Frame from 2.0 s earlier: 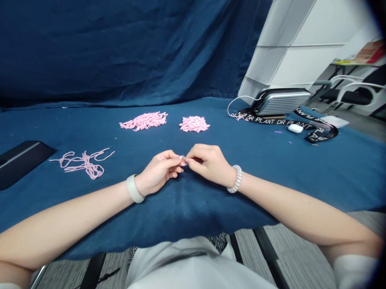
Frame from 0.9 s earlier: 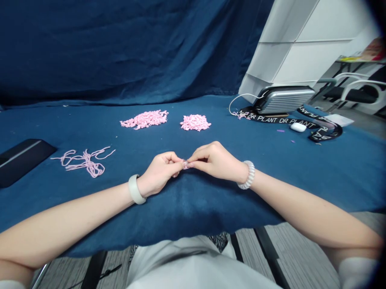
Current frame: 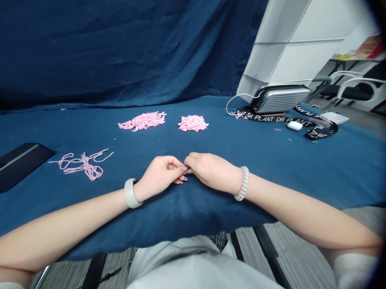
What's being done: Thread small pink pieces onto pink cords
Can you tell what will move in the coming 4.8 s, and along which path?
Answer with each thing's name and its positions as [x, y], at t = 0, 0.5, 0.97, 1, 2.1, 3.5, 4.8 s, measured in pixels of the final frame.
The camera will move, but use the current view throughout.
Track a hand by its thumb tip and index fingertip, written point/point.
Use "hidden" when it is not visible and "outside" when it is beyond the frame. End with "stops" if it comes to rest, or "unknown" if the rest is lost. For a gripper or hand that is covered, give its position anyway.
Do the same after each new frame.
small knotted pink cord piece: [186, 169] hidden hidden hidden [182, 156] [182, 158] [180, 160]
left hand: [189, 168]/[185, 172] [181, 159]/[177, 159] [178, 158]/[176, 156] [177, 158]/[176, 156] [181, 157]/[180, 156] [180, 157]/[177, 159] [181, 157]/[180, 164]
right hand: [190, 169]/[191, 170] [188, 168]/[188, 170] [188, 167]/[189, 169] [188, 165]/[189, 168] [184, 155]/[182, 159] [183, 158]/[185, 162] [181, 162]/[185, 165]

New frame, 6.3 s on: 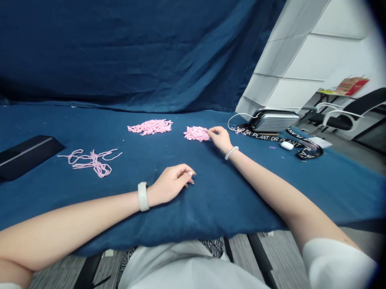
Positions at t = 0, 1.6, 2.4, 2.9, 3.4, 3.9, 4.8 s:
pink cord: hidden hidden [105, 156] [115, 137] [137, 134] [140, 126] [181, 137]
pink cord: hidden hidden hidden [118, 124] [130, 119] [116, 123] [114, 143]

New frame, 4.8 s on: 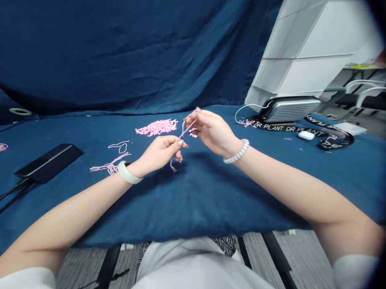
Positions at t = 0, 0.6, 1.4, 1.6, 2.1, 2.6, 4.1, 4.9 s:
pink cord: [183, 135] [194, 153] [205, 156] [205, 156] [206, 159] [206, 161] [193, 171] [193, 170]
left hand: [186, 143]/[188, 149] [178, 134]/[183, 139] [192, 155]/[192, 152] [191, 156]/[189, 154] [192, 160]/[194, 157] [194, 155]/[194, 156] [195, 158]/[197, 154] [196, 161]/[197, 156]
right hand: [194, 109]/[193, 120] [203, 140]/[202, 145] [223, 128]/[221, 130] [222, 130]/[220, 129] [216, 134]/[214, 132] [211, 138]/[210, 139] [197, 152]/[200, 160] [194, 157]/[199, 164]

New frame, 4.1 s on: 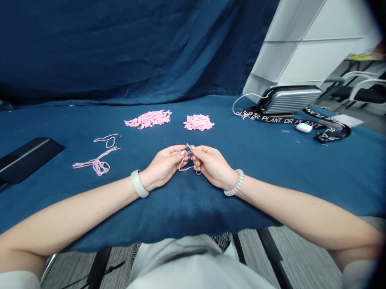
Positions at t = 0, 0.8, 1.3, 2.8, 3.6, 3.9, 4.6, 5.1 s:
pink cord: [186, 167] [186, 166] [186, 166] [183, 166] [183, 165] [186, 159] [182, 159] [183, 173]
left hand: [188, 153]/[191, 148] [189, 156]/[190, 151] [189, 157]/[191, 152] [187, 156]/[183, 156] [186, 152]/[182, 156] [181, 146]/[175, 150] [176, 136]/[169, 143] [192, 161]/[185, 141]
right hand: [190, 147]/[193, 155] [187, 152]/[193, 160] [185, 154]/[192, 159] [186, 161]/[186, 157] [182, 161]/[185, 171] [189, 161]/[193, 170] [185, 164]/[182, 170] [190, 156]/[186, 155]

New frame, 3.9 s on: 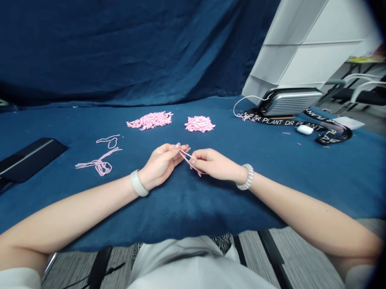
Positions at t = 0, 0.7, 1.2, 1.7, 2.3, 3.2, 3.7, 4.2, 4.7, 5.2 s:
pink cord: [187, 160] [183, 160] [184, 174] [182, 175] [182, 164] [178, 153] [177, 157] [179, 173] [182, 171] [184, 173]
left hand: [182, 147]/[177, 151] [178, 138]/[171, 145] [194, 162]/[187, 142] [196, 163]/[194, 155] [184, 144]/[182, 150] [174, 132]/[172, 142] [159, 124]/[160, 131] [182, 145]/[180, 153] [190, 156]/[181, 164] [194, 166]/[184, 172]
right hand: [190, 162]/[194, 171] [186, 165]/[183, 171] [192, 157]/[187, 156] [188, 161]/[189, 165] [193, 144]/[191, 152] [182, 162]/[182, 172] [186, 167]/[188, 176] [188, 168]/[197, 176] [190, 163]/[194, 168] [191, 162]/[192, 168]

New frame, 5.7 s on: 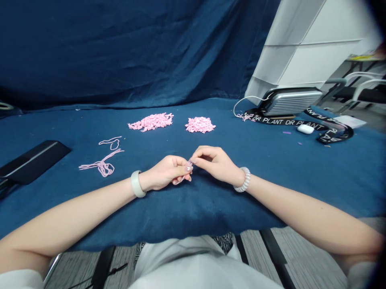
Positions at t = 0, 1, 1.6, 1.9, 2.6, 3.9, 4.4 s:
pink cord: [189, 167] [187, 168] [187, 169] [186, 171] [188, 167] [195, 157] hidden
left hand: [195, 169]/[188, 177] [195, 164]/[189, 172] [194, 165]/[191, 173] [193, 165]/[191, 173] [194, 164]/[190, 172] [192, 167]/[193, 171] [192, 177]/[194, 181]
right hand: [191, 161]/[191, 165] [190, 159]/[192, 167] [192, 156]/[190, 158] [189, 166]/[184, 167] [188, 158]/[193, 164] [198, 143]/[202, 153] [188, 155]/[194, 164]

